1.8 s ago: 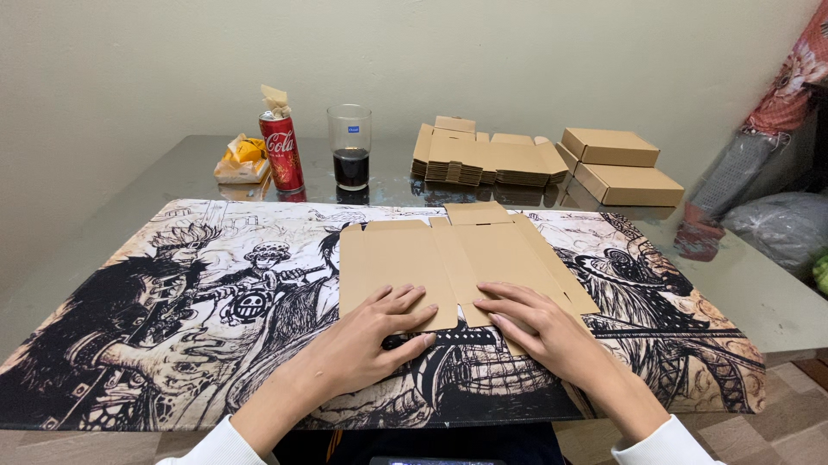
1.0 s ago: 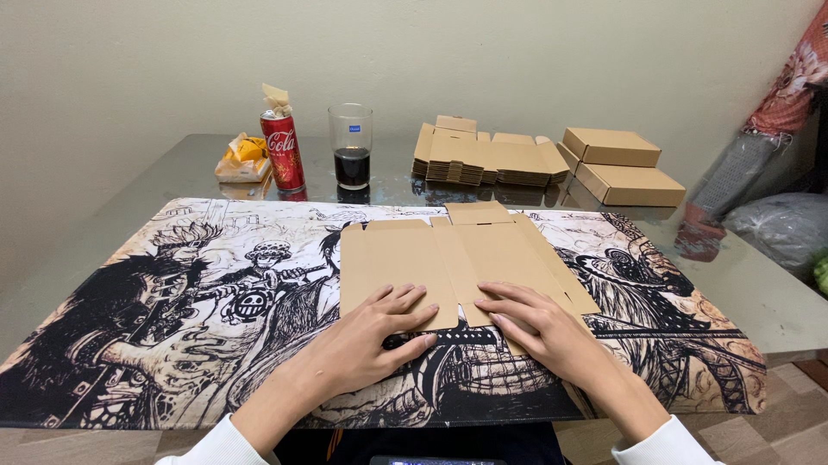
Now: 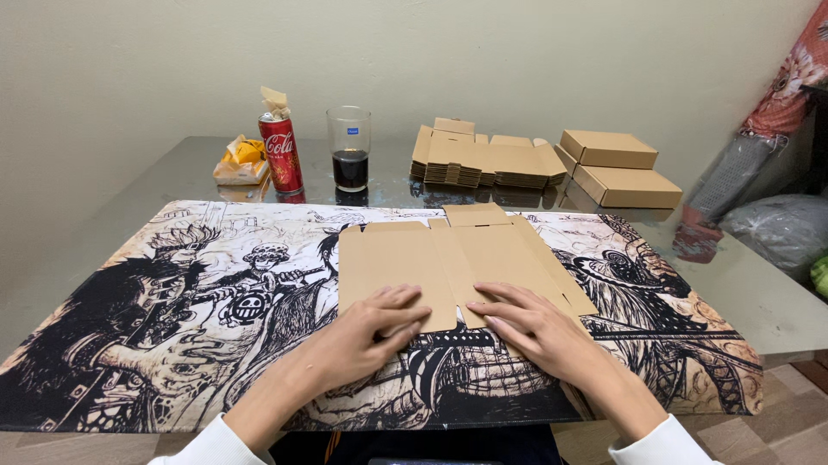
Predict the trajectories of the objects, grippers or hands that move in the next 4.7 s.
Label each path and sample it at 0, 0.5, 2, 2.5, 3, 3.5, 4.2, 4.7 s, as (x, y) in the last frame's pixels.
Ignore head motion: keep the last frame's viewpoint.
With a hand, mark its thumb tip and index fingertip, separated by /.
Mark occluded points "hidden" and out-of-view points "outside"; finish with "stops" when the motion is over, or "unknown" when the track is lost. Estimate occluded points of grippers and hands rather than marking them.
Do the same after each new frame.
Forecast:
flat brown cardboard box blank: (464, 267) (482, 264) (439, 271) (436, 268) (436, 268) (434, 267) (431, 265) (424, 263)
left hand: (420, 330)/(434, 306) (412, 322)/(420, 295) (396, 317)/(403, 287) stops
right hand: (492, 326)/(469, 306) (489, 326)/(474, 296) (497, 324)/(492, 286) (503, 318)/(491, 290) (504, 316)/(492, 292) (503, 329)/(494, 290) (505, 325)/(492, 292) (508, 313)/(494, 293)

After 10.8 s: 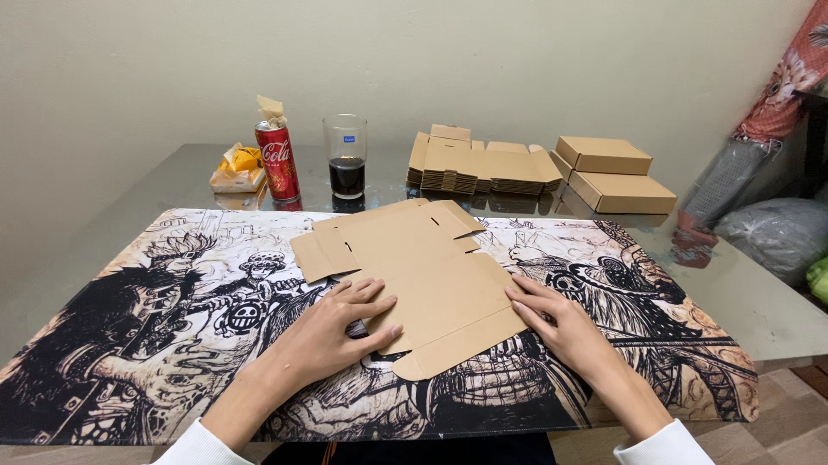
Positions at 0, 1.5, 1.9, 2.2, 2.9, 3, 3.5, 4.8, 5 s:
flat brown cardboard box blank: (410, 267) (422, 286) (423, 282) (423, 282) (436, 282) stops
left hand: (398, 332)/(399, 306) (370, 307)/(372, 281) (375, 314)/(375, 282) (376, 312)/(376, 282) (428, 364)/(421, 308) (428, 364)/(420, 309) (428, 368)/(420, 314) (425, 259)/(414, 243) (422, 255)/(414, 239)
right hand: (515, 310)/(503, 291) (510, 313)/(525, 280) (504, 315)/(519, 280) (496, 345)/(517, 288) (517, 316)/(534, 273) (509, 315)/(528, 273) (436, 306)/(449, 268) (422, 261)/(420, 244) (430, 257)/(427, 244)

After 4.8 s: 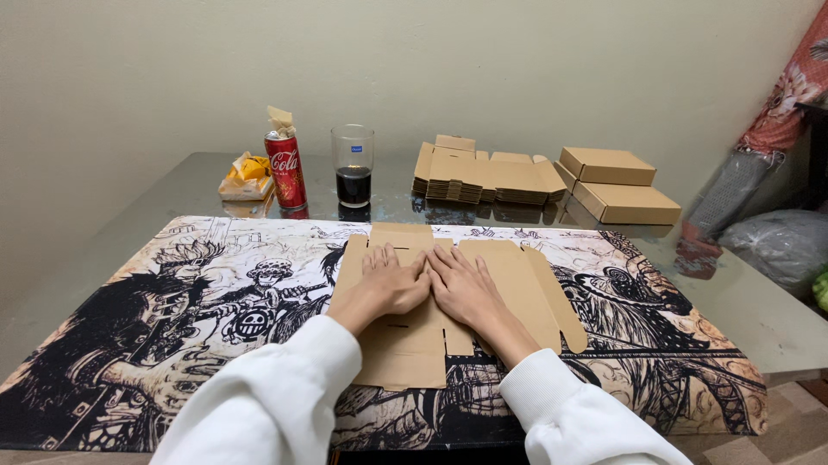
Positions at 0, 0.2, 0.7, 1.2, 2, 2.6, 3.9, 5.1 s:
flat brown cardboard box blank: (440, 294) (439, 295) (440, 295) (440, 296) (442, 296) (441, 296) (443, 296) (456, 302)
left hand: (433, 268)/(422, 252) (430, 265)/(421, 249) (435, 266)/(422, 245) (445, 265)/(423, 247) (440, 263)/(422, 249) (439, 267)/(417, 263) (477, 290)/(464, 267) (485, 338)/(467, 285)
right hand: (430, 271)/(427, 254) (438, 267)/(434, 254) (458, 264)/(462, 253) (501, 267)/(506, 253) (512, 268)/(519, 254) (509, 269)/(515, 256) (492, 276)/(497, 263) (486, 255)/(496, 251)

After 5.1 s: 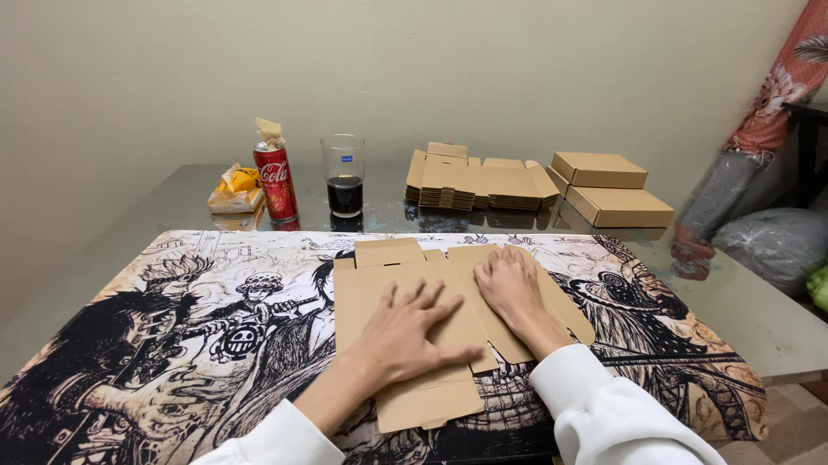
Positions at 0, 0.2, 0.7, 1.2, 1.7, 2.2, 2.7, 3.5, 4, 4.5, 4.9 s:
flat brown cardboard box blank: (452, 313) (451, 313) (449, 311) (449, 312) (449, 312) (450, 314) (452, 315) (460, 263) (483, 253) (483, 176) (424, 180)
left hand: (481, 352)/(462, 296) (436, 302)/(414, 272) (428, 294)/(404, 266) (418, 293)/(407, 267) (413, 291)/(405, 267) (403, 280)/(395, 263) (343, 307)/(337, 286) (302, 315)/(349, 230) (304, 313)/(358, 249) (357, 267)/(375, 255) (397, 299)/(435, 327)
right hand: (481, 263)/(491, 259) (473, 267)/(481, 256) (446, 274)/(449, 260) (420, 277)/(429, 258) (479, 282)/(473, 266) (462, 334)/(471, 295) (546, 312)/(574, 292) (639, 254)/(610, 253) (700, 218)/(637, 221) (676, 237)/(671, 200) (486, 347)/(468, 304)

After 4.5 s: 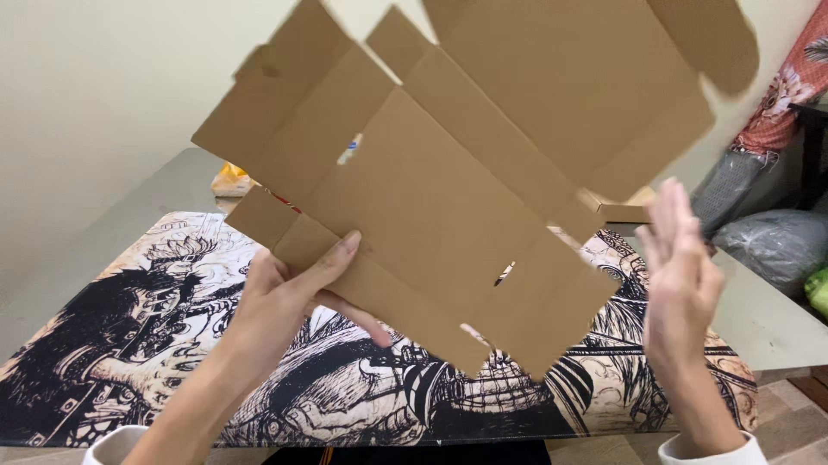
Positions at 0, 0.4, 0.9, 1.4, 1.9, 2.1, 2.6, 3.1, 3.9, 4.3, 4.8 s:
flat brown cardboard box blank: (485, 158) (426, 163) (445, 215) (443, 201) (440, 190) (441, 191) (434, 199) (438, 184) (439, 179) (439, 184) (440, 203)
left hand: (359, 244)/(376, 234) (397, 277)/(433, 307) (388, 298)/(365, 302) (388, 300)/(385, 290) (387, 304)/(386, 293) (388, 304)/(387, 290) (386, 310)/(377, 293) (378, 305)/(367, 289) (382, 307)/(374, 292) (385, 307)/(371, 298) (388, 315)/(382, 293)
right hand: (673, 224)/(669, 189) (483, 329)/(466, 288) (519, 293)/(517, 293) (512, 293)/(511, 293) (514, 291)/(511, 287) (513, 293)/(513, 291) (510, 295)/(514, 291) (503, 300)/(503, 293) (506, 298)/(503, 293) (510, 294)/(511, 291) (513, 291)/(513, 291)

